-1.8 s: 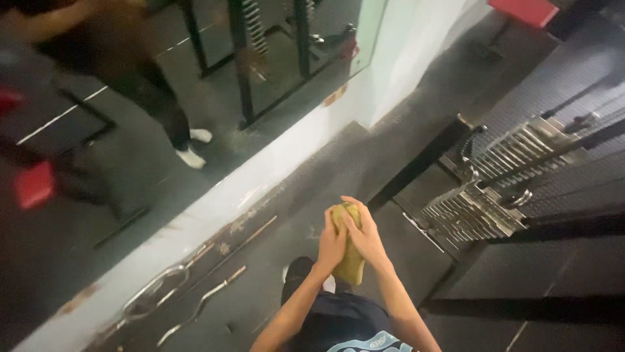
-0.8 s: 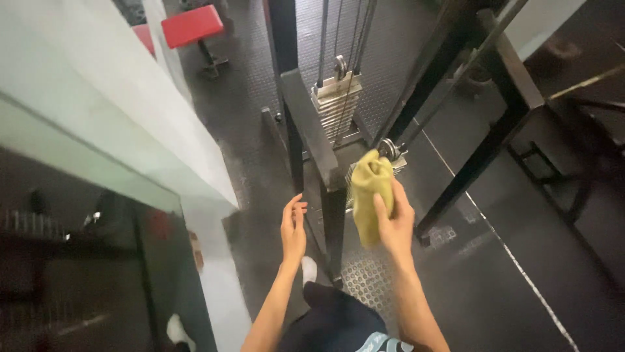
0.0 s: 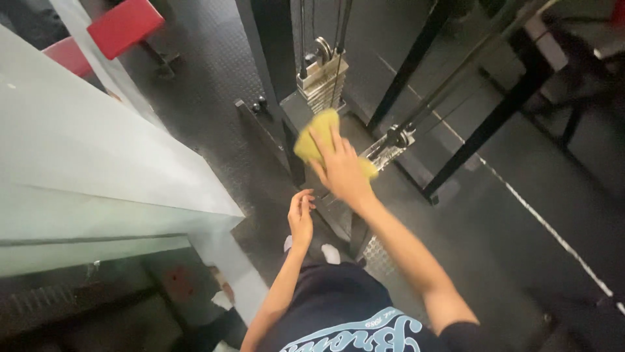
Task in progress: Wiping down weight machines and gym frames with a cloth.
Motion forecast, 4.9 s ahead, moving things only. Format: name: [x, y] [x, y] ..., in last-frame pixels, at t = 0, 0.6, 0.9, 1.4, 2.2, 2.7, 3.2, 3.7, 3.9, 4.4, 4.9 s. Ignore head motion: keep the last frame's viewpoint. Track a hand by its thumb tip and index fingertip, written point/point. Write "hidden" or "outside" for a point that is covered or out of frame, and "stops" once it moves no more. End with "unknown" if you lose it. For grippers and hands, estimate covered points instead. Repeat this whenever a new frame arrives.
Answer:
yellow cleaning cloth: [327, 143] [323, 134] [330, 113] [350, 118] [392, 140] [329, 132] [324, 118] [326, 119] [325, 115] [366, 173] [334, 125]
left hand: [305, 199]/[312, 194] [287, 183]/[294, 177] [290, 196]/[296, 190] [283, 197]/[290, 193] [293, 198]/[302, 196] [287, 164]/[296, 164] outside outside outside outside outside
right hand: [313, 164]/[315, 133] [316, 128]/[318, 118] [326, 108]/[333, 102] [368, 112]/[380, 95] [395, 126]/[426, 112] [311, 150]/[327, 115] [310, 127]/[319, 107] [285, 110]/[318, 90] [294, 113]/[320, 88] [324, 157]/[359, 147] [297, 121]/[329, 94]

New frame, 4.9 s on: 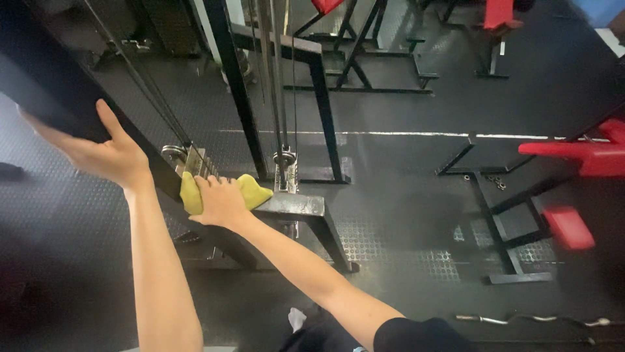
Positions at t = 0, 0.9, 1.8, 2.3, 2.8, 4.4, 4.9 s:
yellow cleaning cloth: [227, 193] [208, 187] [225, 189] [285, 200] [216, 190] [267, 194] [264, 183]
left hand: [100, 102]/[33, 117] [83, 94]/outside [91, 95]/[17, 101] [96, 96]/[20, 103] [96, 100]/[23, 108] unknown
right hand: [192, 217]/[200, 175] [167, 212]/[180, 166] [187, 211]/[193, 173] [237, 221]/[253, 182] [167, 188]/[176, 178] [220, 190]/[233, 178] [216, 180]/[230, 168]

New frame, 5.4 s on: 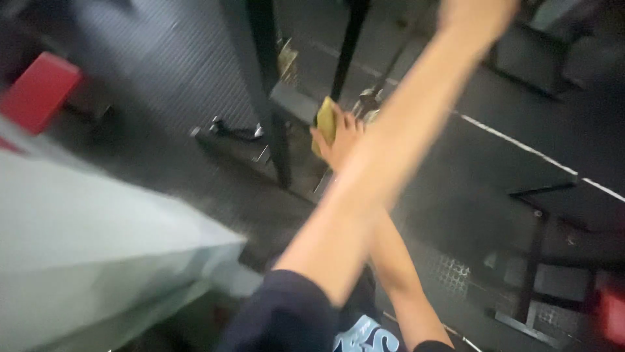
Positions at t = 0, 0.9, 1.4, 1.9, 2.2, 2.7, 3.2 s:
yellow cleaning cloth: [326, 125] [367, 182] [409, 241] [510, 313] outside outside outside
left hand: [469, 24]/[473, 15] [300, 103]/[297, 105] [373, 180]/[378, 174] [501, 314]/[501, 292] outside/[577, 346] outside outside
right hand: [314, 131]/[335, 107] [333, 161]/[347, 151] [437, 231]/[430, 229] [539, 313]/[540, 319] outside outside outside

